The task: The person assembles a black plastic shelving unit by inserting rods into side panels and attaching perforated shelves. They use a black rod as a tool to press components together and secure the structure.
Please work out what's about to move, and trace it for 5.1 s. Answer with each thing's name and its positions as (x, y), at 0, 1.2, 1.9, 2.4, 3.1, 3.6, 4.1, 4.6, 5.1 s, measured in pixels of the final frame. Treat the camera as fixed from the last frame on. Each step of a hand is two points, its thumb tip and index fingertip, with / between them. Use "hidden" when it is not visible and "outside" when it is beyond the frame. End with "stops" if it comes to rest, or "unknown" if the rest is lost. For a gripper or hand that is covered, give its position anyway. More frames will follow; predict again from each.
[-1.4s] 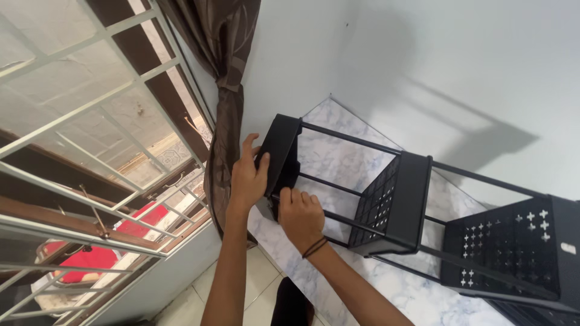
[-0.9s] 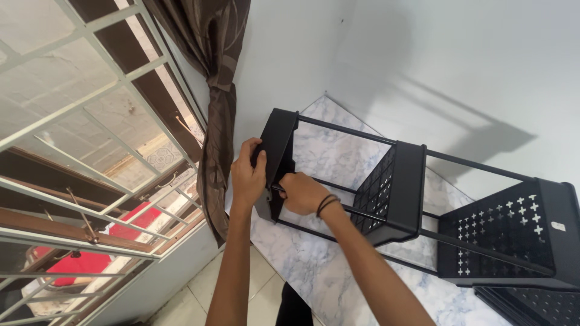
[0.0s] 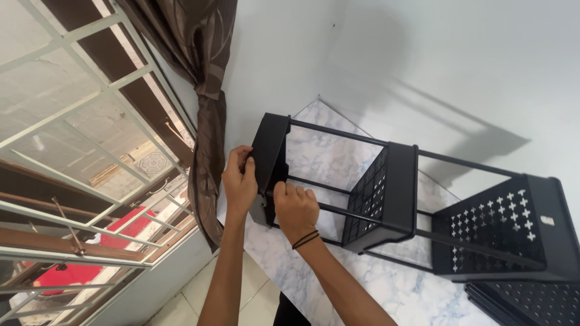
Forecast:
black three-tier shelving unit: (382, 197) (373, 172) (377, 161) (383, 168) (395, 186) (398, 186) (397, 181) (393, 182) (390, 180)
left hand: (250, 157)/(249, 148) (260, 150)/(281, 156) (281, 160)/(300, 158) (290, 156)/(302, 156) (298, 158)/(298, 151) (296, 161)/(298, 148) (298, 157)/(299, 145) (299, 151)/(301, 140) (304, 148)/(304, 137)
right hand: (283, 188)/(284, 198) (287, 187)/(292, 177) (301, 202)/(300, 197) (298, 188)/(302, 184) (298, 180)/(299, 181) (296, 186)/(297, 184) (299, 179)/(297, 174) (302, 167)/(301, 174) (310, 175)/(311, 175)

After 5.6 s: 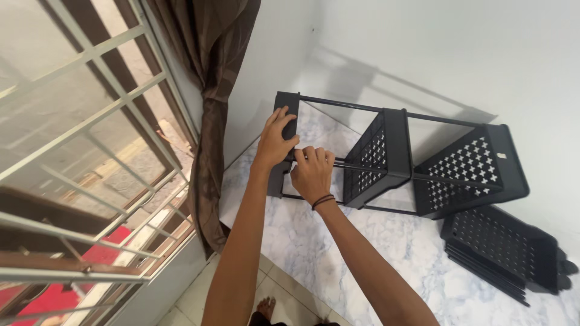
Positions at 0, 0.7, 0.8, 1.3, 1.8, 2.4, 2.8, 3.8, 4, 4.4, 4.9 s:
black three-tier shelving unit: (379, 158) (381, 182) (379, 179) (378, 173) (362, 172) (364, 191) (368, 197) (367, 203) (365, 198) (357, 192) (349, 192)
left hand: (295, 138)/(293, 119) (284, 189)/(272, 174) (285, 194)/(273, 179) (286, 182)/(250, 151) (274, 158)/(251, 122) (277, 219)/(245, 190) (274, 216)/(251, 187) (238, 198)/(234, 191) (255, 187)/(250, 180) (258, 192)/(254, 182) (245, 172)/(254, 173)
right hand: (299, 166)/(297, 153) (290, 207)/(289, 205) (290, 209)/(292, 210) (293, 204)/(290, 199) (275, 181)/(279, 176) (278, 238)/(283, 241) (276, 240)/(275, 229) (277, 227)/(278, 218) (270, 217)/(271, 211) (270, 208)/(274, 217) (275, 214)/(278, 208)

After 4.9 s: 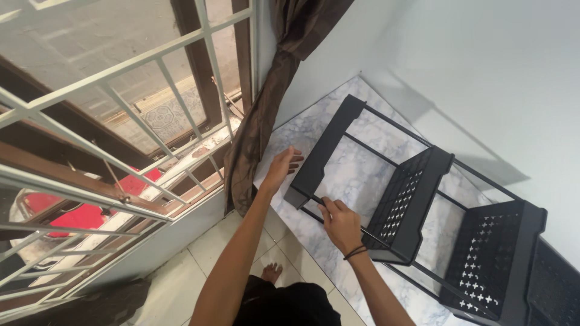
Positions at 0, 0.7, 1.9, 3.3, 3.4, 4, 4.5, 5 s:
black three-tier shelving unit: (408, 206) (409, 208) (407, 208) (409, 202) (407, 199) (387, 213) (397, 212) (401, 202)
left hand: (293, 152)/(300, 154) (301, 154)/(297, 148) (306, 161)/(303, 154) (321, 188)/(313, 151) (315, 198)/(306, 161) (331, 299)/(298, 279) outside/(419, 306) (457, 298)/(446, 268)
right hand: (320, 206)/(323, 200) (310, 204)/(312, 214) (311, 204)/(314, 216) (388, 255)/(410, 248) (389, 258)/(407, 248) (411, 258)/(417, 234) (465, 258)/(474, 245) outside

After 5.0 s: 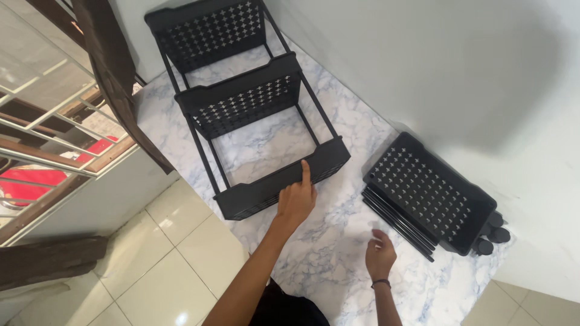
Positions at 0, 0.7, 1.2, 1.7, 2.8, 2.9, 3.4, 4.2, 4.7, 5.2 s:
black three-tier shelving unit: (243, 100) (231, 96) (222, 87) (234, 84) (228, 81) stops
black rod: hidden (390, 229) (363, 231) (306, 233) (309, 222) (310, 225) (305, 221) (304, 217) (303, 221) (310, 219)
left hand: (314, 187)/(301, 161) (251, 188)/(240, 177) (263, 169)/(257, 159) (262, 153)/(260, 159) (264, 144)/(262, 151) stops
right hand: (374, 240)/(374, 230) (359, 217)/(364, 199) (331, 218)/(335, 209) (289, 219)/(291, 209) (272, 190)/(275, 184) (274, 190)/(276, 186) (269, 186)/(273, 183) (273, 177)/(273, 189) (267, 185)/(271, 181) (273, 177)/(276, 181)

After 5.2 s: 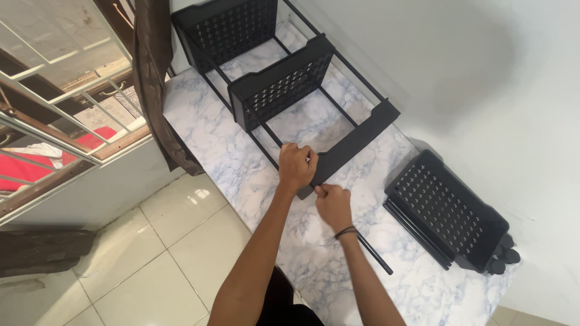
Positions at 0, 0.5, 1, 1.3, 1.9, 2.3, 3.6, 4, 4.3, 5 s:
left hand: (314, 151)/(310, 157) (313, 152)/(309, 158) (313, 151)/(309, 157) (314, 151)/(309, 158) (313, 152)/(309, 156) (313, 153)/(308, 157) (297, 147)/(295, 142) (295, 148)/(283, 152) (296, 146)/(286, 155) (229, 91)/(237, 86)
right hand: (316, 185)/(318, 189) (317, 184)/(314, 195) (316, 188)/(318, 187) (317, 190)/(319, 189) (317, 186)/(317, 190) (317, 194)/(321, 188) (354, 199)/(359, 190) (298, 156)/(301, 159) (299, 159)/(303, 162) (240, 114)/(253, 83)

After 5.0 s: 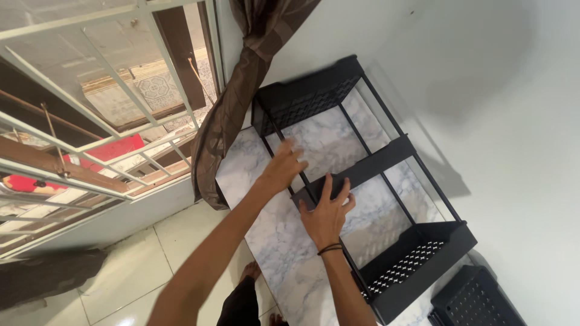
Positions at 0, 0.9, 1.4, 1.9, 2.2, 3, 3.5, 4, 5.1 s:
black three-tier shelving unit: (353, 179) (358, 174) (357, 178) (362, 180) (360, 175) (366, 173) (362, 176) (371, 181) (384, 208)
left hand: (291, 168)/(302, 165) (303, 182)/(305, 181) (295, 181)/(298, 183) (306, 195)/(312, 194) (307, 194)/(307, 193) (314, 185)/(312, 188) (309, 189)/(321, 178) (414, 278)/(407, 260) (394, 296)/(389, 287)
right hand: (303, 204)/(327, 177) (309, 206)/(336, 176) (309, 207)/(336, 178) (313, 216)/(336, 184) (313, 210)/(336, 180) (318, 206)/(345, 177) (341, 255)/(346, 248) outside outside

